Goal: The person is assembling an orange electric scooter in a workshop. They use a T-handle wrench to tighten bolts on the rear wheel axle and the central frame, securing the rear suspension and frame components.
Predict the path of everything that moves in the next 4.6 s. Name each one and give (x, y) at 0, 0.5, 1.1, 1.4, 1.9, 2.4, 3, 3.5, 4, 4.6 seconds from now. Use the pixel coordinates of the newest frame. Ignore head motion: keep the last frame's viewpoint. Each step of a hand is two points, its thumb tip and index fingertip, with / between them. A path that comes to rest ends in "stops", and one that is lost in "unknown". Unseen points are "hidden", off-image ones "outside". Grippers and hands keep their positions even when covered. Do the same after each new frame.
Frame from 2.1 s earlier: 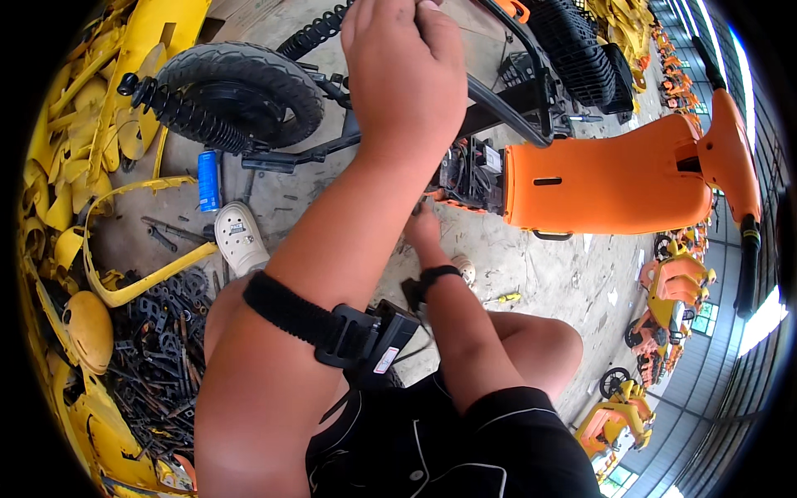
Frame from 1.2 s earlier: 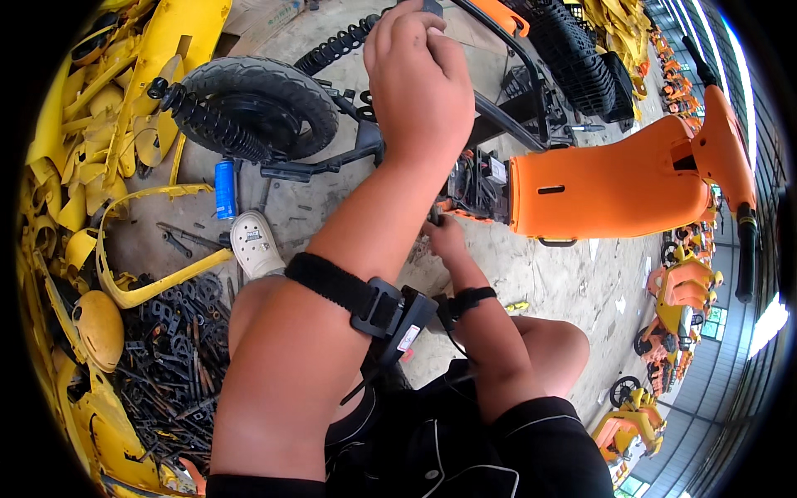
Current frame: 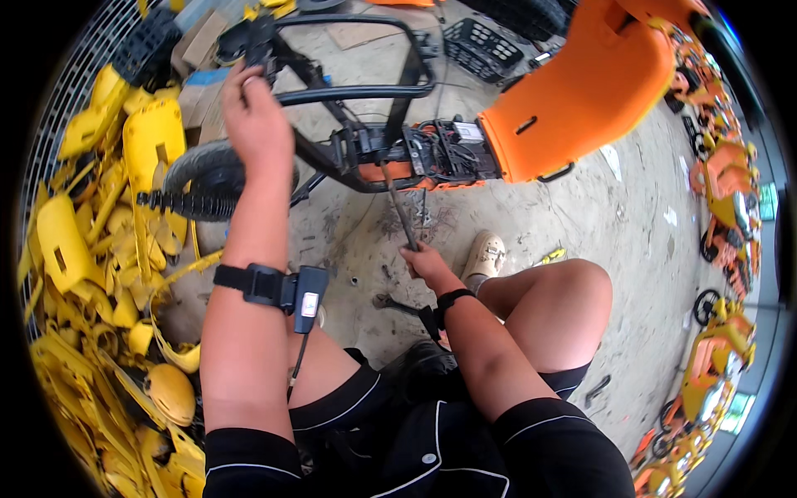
orange electric scooter with black frame: (436, 153) (474, 165) (456, 167) (443, 160) (432, 154) (403, 152) (376, 156) (391, 180) (469, 151) (491, 148)
long metal pry bar: (400, 209) (438, 241) (435, 246) (438, 257) stops
small metal axle nut: (354, 281) (354, 281) (354, 281) (354, 281) (354, 281) (359, 280) (378, 277) (414, 234) hidden hidden
left hand: (253, 77)/(263, 71) (244, 106)/(259, 93) (239, 150)/(240, 134) (260, 141)/(236, 128) (264, 137)/(241, 123) (272, 134)/(251, 119) (285, 115)/(261, 106) (263, 116)/(235, 108) (229, 110)/(270, 107) (249, 112)/(265, 120)
right hand: (401, 250)/(403, 253) (438, 277)/(435, 278) (444, 291)/(445, 291) (428, 289)/(429, 286) (390, 278)/(399, 273) (360, 289)/(361, 275) (374, 283)/(374, 276) (407, 214)/(406, 225) (642, 134)/(649, 142) (742, 217)/(748, 221)

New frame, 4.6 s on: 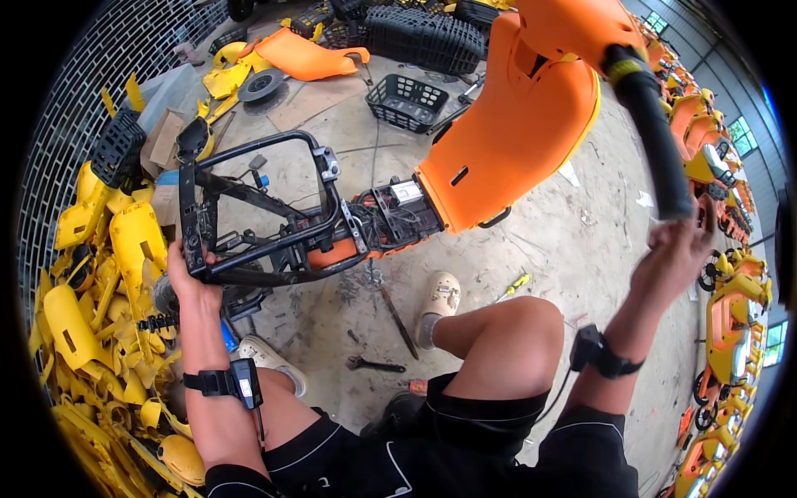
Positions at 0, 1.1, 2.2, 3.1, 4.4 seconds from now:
orange electric scooter with black frame: (386, 218) (341, 231) (399, 248) (382, 241) (366, 258)
left hand: (180, 238)/(191, 243) (198, 183)/(209, 183) (247, 260)/(259, 255) (254, 263)/(264, 252) (285, 275)/(269, 265)
right hand: (688, 201)/(703, 200) outside (759, 211)/(752, 207) (463, 245)/(456, 238) (356, 260)/(345, 244)

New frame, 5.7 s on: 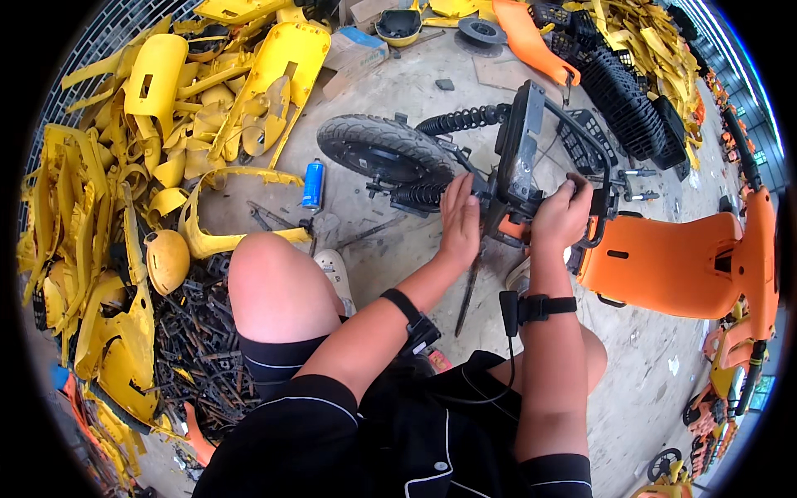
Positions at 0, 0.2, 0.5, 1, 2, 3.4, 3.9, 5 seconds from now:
orange electric scooter with black frame: (550, 234) (562, 231) (580, 233) (576, 241) (543, 196) (525, 184) (567, 208) (578, 213)
small metal axle nut: hidden hidden hidden (411, 234) hidden hidden (365, 201) (360, 205)
left hand: (472, 198)/(469, 175) (448, 195)/(450, 183) (498, 211)/(516, 228) (408, 221)/(417, 217) (359, 229)/(364, 232) (370, 216)/(374, 221) (360, 195)/(362, 197) (353, 195)/(360, 197)
right hand: (571, 181)/(571, 175) (569, 183)/(569, 177) (557, 190)/(562, 171) (506, 209)/(524, 177) (541, 188)/(535, 192) (548, 202)/(546, 201) (527, 188)/(528, 196) (522, 190)/(526, 203)

